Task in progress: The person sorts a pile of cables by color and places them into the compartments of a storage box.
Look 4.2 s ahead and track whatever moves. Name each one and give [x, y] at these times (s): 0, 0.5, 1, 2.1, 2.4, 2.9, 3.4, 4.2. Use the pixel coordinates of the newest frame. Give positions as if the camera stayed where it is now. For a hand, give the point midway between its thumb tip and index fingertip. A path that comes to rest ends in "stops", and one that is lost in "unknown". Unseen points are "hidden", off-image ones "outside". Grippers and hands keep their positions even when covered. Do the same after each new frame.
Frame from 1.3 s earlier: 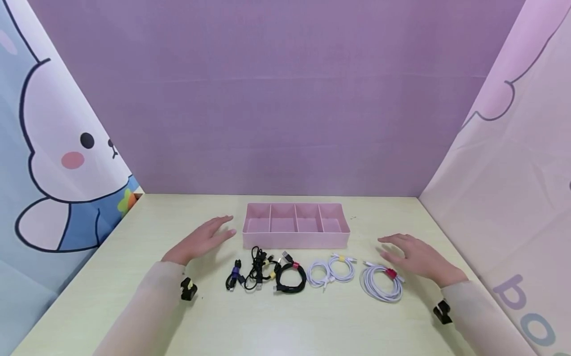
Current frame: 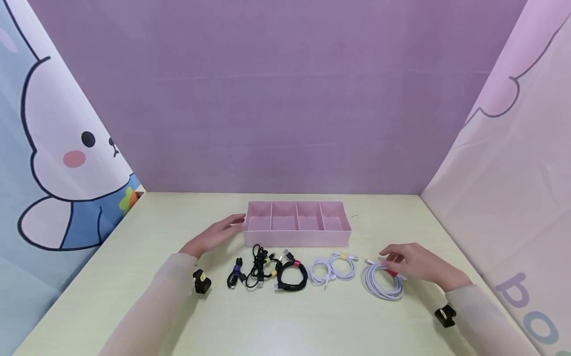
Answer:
large white coiled cable with red tie: [384, 281] [384, 281] [384, 281] [382, 281] [383, 281] [382, 278] [381, 271] [376, 262]
right hand: [379, 260] [380, 265] [382, 271] [383, 274] [385, 276] [386, 272] [383, 262] [381, 254]

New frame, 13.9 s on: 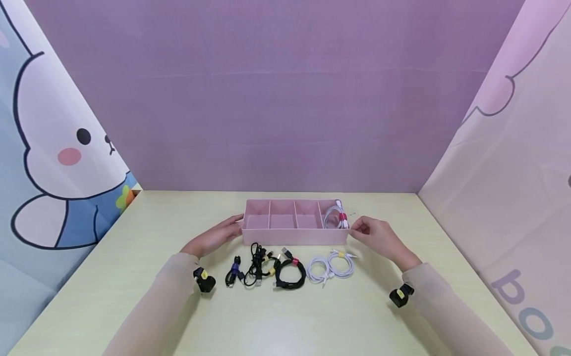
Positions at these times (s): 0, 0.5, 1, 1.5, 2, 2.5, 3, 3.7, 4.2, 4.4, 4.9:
right hand: [350, 233] [348, 237] [345, 247] [341, 254] [341, 256] [342, 259] [344, 257] [345, 255] [346, 251] [345, 249] [343, 247]

